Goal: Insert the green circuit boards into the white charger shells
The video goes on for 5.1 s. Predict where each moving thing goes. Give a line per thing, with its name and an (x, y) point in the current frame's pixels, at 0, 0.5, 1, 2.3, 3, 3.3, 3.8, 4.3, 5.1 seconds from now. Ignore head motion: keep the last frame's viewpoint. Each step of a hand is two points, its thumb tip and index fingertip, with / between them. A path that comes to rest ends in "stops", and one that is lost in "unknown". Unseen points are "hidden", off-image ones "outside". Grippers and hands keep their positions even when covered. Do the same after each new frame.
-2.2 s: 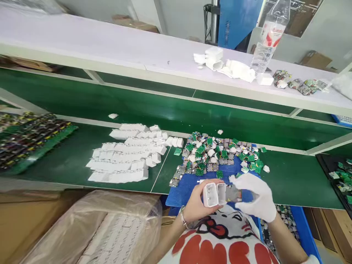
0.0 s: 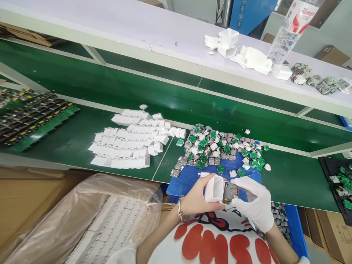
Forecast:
pair of white charger shells: (216, 190) (217, 190) (220, 192) (240, 199) (264, 202) (268, 209) (268, 209) (258, 205) (237, 197)
circuit board with grey pad: (230, 193) (230, 192) (228, 194) (246, 199) hidden hidden hidden (266, 204) hidden
circuit board with white pad: (267, 167) (267, 167) (267, 167) (269, 168) (277, 204) (285, 213) (280, 212) (257, 205) (242, 199)
left hand: (225, 210)/(225, 183) (228, 210)/(227, 183) (227, 214)/(228, 184) (248, 208)/(243, 191) (273, 212)/(269, 193) (276, 220)/(273, 199) (276, 218)/(274, 200) (269, 223)/(263, 199) (242, 215)/(244, 192)
right hand: (233, 197)/(232, 183) (229, 202)/(230, 186) (238, 186)/(227, 172) (268, 165)/(269, 165) (282, 211)/(284, 201) (290, 218)/(290, 210) (286, 216)/(285, 209) (272, 197)/(258, 185) (246, 210)/(246, 191)

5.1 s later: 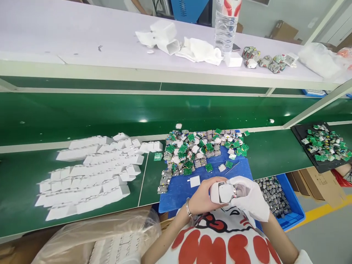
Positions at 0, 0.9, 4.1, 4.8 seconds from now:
pair of white charger shells: (221, 193) (216, 210) hidden hidden
circuit board with white pad: (227, 193) (217, 210) hidden hidden
left hand: (229, 207)/(227, 185) (222, 222)/(224, 202) (197, 183)/(194, 175) (194, 189)/(196, 177)
right hand: (229, 204)/(228, 185) (234, 208)/(236, 180) unknown

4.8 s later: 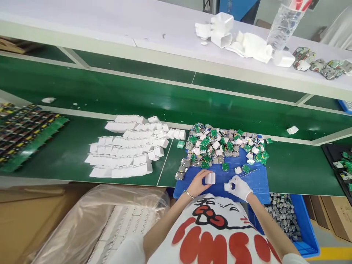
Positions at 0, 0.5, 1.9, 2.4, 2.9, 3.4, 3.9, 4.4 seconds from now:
single white charger shell: (210, 178) (211, 170) (209, 180) (214, 182) (213, 184) (217, 181) hidden hidden
circuit board with white pad: (228, 187) (220, 176) (217, 182) (216, 182) (215, 184) (219, 179) hidden hidden
left hand: (210, 185)/(214, 173) (210, 175)/(214, 163) (210, 185)/(215, 169) (216, 191)/(217, 169) (217, 194)/(218, 173) (219, 193)/(220, 172) (182, 168)/(170, 163) (150, 166)/(119, 169)
right hand: (230, 191)/(228, 184) (224, 176)/(224, 169) (222, 185)/(217, 177) (222, 191)/(222, 179) (223, 195)/(221, 186) (225, 185)/(222, 181) unknown

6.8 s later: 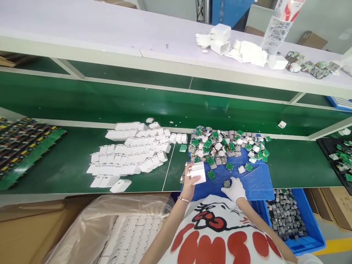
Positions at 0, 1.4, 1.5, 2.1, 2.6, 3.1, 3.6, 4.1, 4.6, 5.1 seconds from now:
row of four white charger shells: (197, 173) (204, 182) (205, 182) (207, 181) (208, 181) (209, 180) (207, 182) (208, 187) (176, 185) (180, 188)
circuit board with grey pad: (227, 184) (226, 180) (226, 178) (228, 182) (227, 178) (229, 176) (227, 179) (226, 186) (190, 176) (194, 180)
left hand: (199, 174)/(194, 163) (192, 182)/(206, 166) (193, 182)/(207, 166) (193, 179)/(205, 166) (193, 179)/(211, 168) (195, 176)/(213, 167) (194, 180)/(212, 169) (195, 186)/(211, 174) (159, 190)/(173, 182) (164, 194)/(177, 183)
right hand: (229, 181)/(232, 177) (231, 183)/(229, 179) (230, 183)/(230, 178) (232, 189)/(230, 179) (231, 183)/(228, 179) (231, 181)/(230, 173) (230, 186)/(228, 178) (225, 186)/(221, 175) (212, 179)/(214, 171) (221, 174)/(223, 171)

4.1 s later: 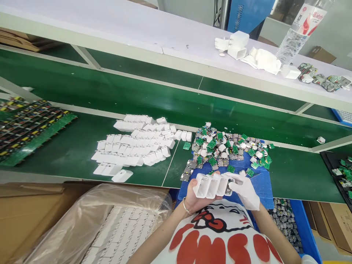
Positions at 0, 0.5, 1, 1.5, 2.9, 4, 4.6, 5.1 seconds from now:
row of four white charger shells: (212, 186) (180, 181) (183, 184) (188, 185) (199, 192) (228, 192) (244, 187) (263, 180)
circuit board with grey pad: (229, 187) (195, 173) (198, 178) (203, 180) hidden (241, 197) (255, 186) (273, 178)
green circuit board with grey pad: hidden (213, 179) (213, 179) (217, 182) (206, 202) (257, 191) (281, 180) (314, 176)
green circuit board with white pad: (250, 172) (250, 172) (250, 172) (250, 172) (250, 172) (250, 172) (253, 169) (268, 174)
left hand: (199, 183)/(216, 174) (164, 184)/(177, 177) (167, 188)/(180, 179) (174, 187)/(188, 177) (189, 196)/(199, 177) (218, 184)/(226, 186) (236, 184)/(241, 180) (255, 179)/(261, 175)
right hand: (229, 187)/(225, 176) (213, 180)/(215, 172) (222, 176)/(224, 174) (218, 178)/(219, 175) (213, 198)/(208, 187) (233, 188)/(227, 184) (254, 165)/(251, 166) (277, 171)/(268, 169)

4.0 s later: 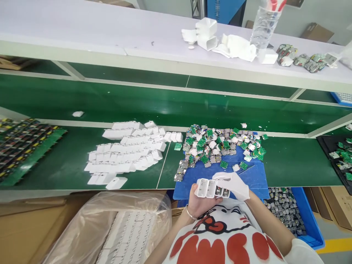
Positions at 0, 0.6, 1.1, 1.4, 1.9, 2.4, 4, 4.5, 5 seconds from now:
row of four white charger shells: (212, 189) (232, 182) (250, 173) (254, 167) (281, 148) (286, 145) (272, 156) (266, 148) (260, 141)
circuit board with grey pad: (226, 193) (243, 180) (260, 170) (264, 164) (290, 148) (295, 147) (284, 157) (276, 147) (268, 138)
green circuit board with grey pad: (219, 191) (257, 174) (290, 167) (295, 162) (321, 142) (328, 138) (328, 143) (310, 128) (297, 118)
green circuit board with white pad: (243, 166) (245, 162) (258, 166) (271, 160) (294, 161) hidden (267, 156) (261, 150) (255, 144)
thin green board strip: hidden hidden (258, 175) (262, 165) (283, 163) hidden hidden (281, 149) hidden
circuit board with white pad: hidden hidden hidden hidden hidden hidden (307, 121) (296, 121) hidden
left hand: (202, 183)/(211, 183) (222, 180)/(229, 176) (242, 173)/(248, 168) (246, 167)/(257, 162) (274, 145)/(283, 145) (281, 141)/(288, 143) (262, 152)/(274, 153) unknown
right hand: (217, 185)/(212, 182) (244, 158)/(243, 159) (266, 162)/(258, 161) (278, 160)/(274, 155) (302, 161)/(299, 157) unknown

